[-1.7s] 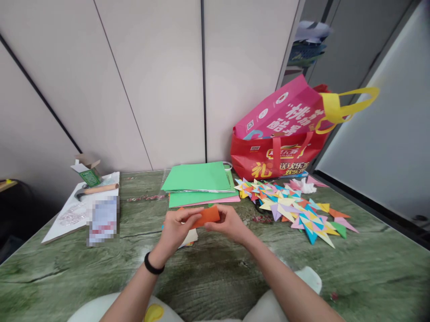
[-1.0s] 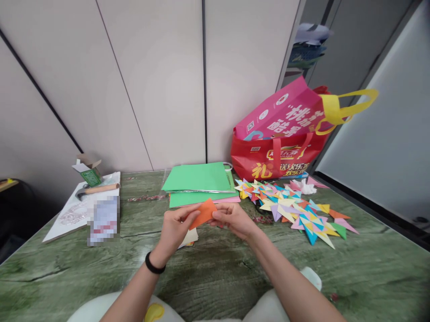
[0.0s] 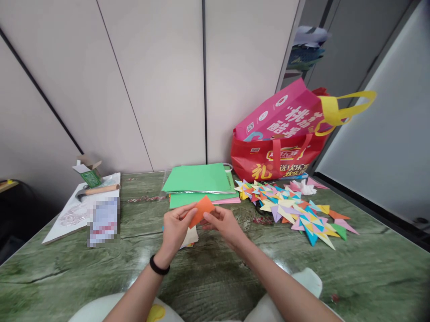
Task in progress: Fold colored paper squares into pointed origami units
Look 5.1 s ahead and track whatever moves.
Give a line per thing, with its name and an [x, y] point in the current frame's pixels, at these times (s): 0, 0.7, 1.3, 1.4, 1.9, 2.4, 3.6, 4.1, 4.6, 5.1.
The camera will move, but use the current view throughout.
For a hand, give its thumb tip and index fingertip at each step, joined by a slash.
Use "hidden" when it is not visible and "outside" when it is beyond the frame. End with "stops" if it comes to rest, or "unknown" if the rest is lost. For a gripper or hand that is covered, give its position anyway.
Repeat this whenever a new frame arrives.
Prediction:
orange paper square: [203, 210] [204, 207] [202, 206] [203, 207] [203, 211] [206, 211] [205, 214] [216, 206] [206, 209] [207, 210]
left hand: [198, 210]/[198, 204] [197, 209]/[196, 202] [196, 208]/[194, 199] [196, 208]/[195, 200] [200, 211]/[201, 205] [202, 213]/[200, 201] [205, 224]/[205, 215] [191, 210]/[187, 207] [199, 207]/[205, 217] [202, 214]/[208, 213]
right hand: [205, 214]/[203, 213] [197, 219]/[200, 227] [195, 223]/[197, 227] [195, 223]/[198, 227] [203, 221]/[203, 213] [205, 222]/[204, 212] [206, 218]/[206, 207] [217, 211]/[216, 205] [218, 211]/[206, 201] [217, 210]/[207, 201]

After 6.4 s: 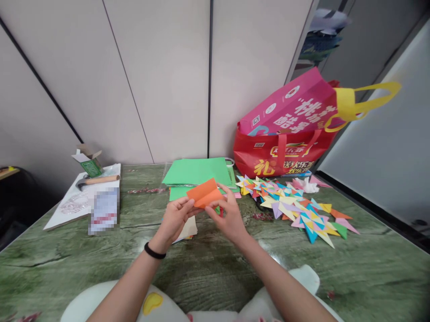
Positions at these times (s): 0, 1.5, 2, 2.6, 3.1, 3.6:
orange paper square: [205, 194] [210, 200] stops
left hand: [198, 201]/[202, 197] [205, 209]/[206, 208] [205, 210]/[204, 210] [206, 214]/[208, 205] [206, 213]/[209, 210] [206, 210]/[208, 206]
right hand: [209, 207]/[209, 210] [207, 211]/[208, 206] [208, 209]/[208, 206] [208, 213]/[207, 208] [207, 211]/[208, 208] [207, 212]/[219, 188]

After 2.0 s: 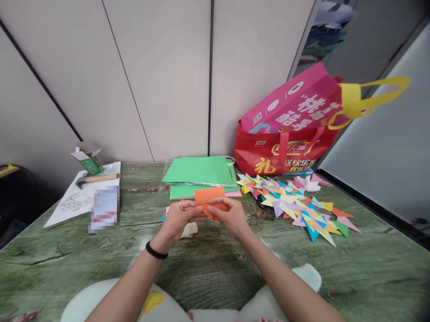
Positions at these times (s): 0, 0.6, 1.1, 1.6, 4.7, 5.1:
orange paper square: [210, 199] [207, 202] [206, 200] [208, 199] [195, 200] [202, 214]
left hand: [205, 208]/[204, 209] [207, 212]/[209, 204] [206, 212]/[209, 208] [206, 209]/[208, 205] [193, 198]/[192, 197] [202, 207]/[200, 201]
right hand: [209, 208]/[209, 204] [208, 211]/[208, 207] [208, 209]/[208, 206] [207, 210]/[220, 186] [236, 299]/[232, 295] [213, 203]/[211, 191]

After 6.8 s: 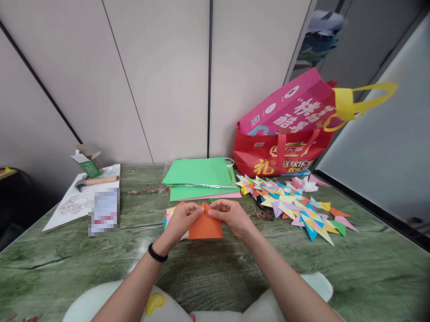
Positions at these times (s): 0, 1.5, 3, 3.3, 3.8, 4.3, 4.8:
orange paper square: [206, 224] [206, 224] [208, 230] [205, 223] [203, 220] [203, 216] [202, 216]
left hand: [207, 209]/[204, 217] [211, 213]/[204, 223] [212, 218]/[200, 226] [208, 213]/[200, 221] [204, 209]/[202, 213] [204, 207]/[207, 208] [202, 204]/[205, 205]
right hand: [208, 213]/[211, 209] [208, 214]/[212, 209] [206, 206]/[209, 213] [208, 206]/[208, 211] [208, 206]/[209, 211] [209, 204]/[209, 208] [211, 210]/[207, 207]

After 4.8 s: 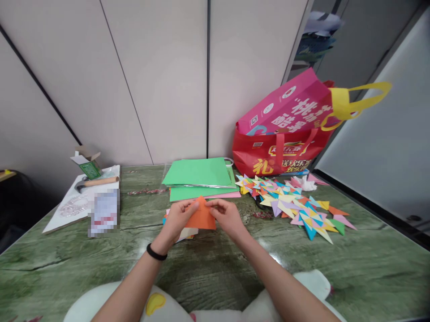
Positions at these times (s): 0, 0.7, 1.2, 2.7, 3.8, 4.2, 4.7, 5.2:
orange paper square: [202, 216] [202, 214] [207, 210] [210, 192] [209, 193] [209, 191] [211, 193] [213, 194]
left hand: [202, 204]/[205, 205] [202, 204]/[204, 203] [202, 207]/[199, 200] stops
right hand: [210, 210]/[206, 207] [213, 210]/[206, 205] [213, 204]/[214, 199] [207, 207]/[208, 205] [207, 207]/[208, 206] [209, 204]/[209, 204] [210, 203]/[217, 204] [211, 203]/[219, 191]

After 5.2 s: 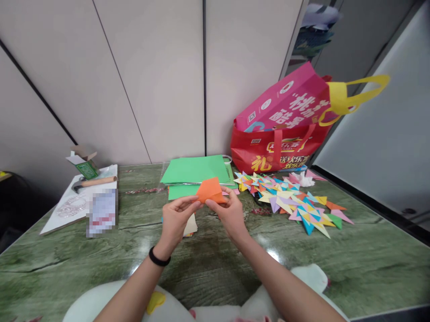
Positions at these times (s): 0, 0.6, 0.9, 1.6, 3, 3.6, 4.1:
left hand: [201, 203]/[198, 198] [203, 205]/[200, 198] [201, 204]/[199, 199] [203, 207]/[201, 201] [206, 210]/[202, 205] stops
right hand: [208, 201]/[217, 189] [208, 201]/[211, 193] [207, 202]/[211, 194] [206, 204]/[210, 196] [208, 207]/[211, 201] [206, 211]/[207, 202] [211, 208]/[211, 200]

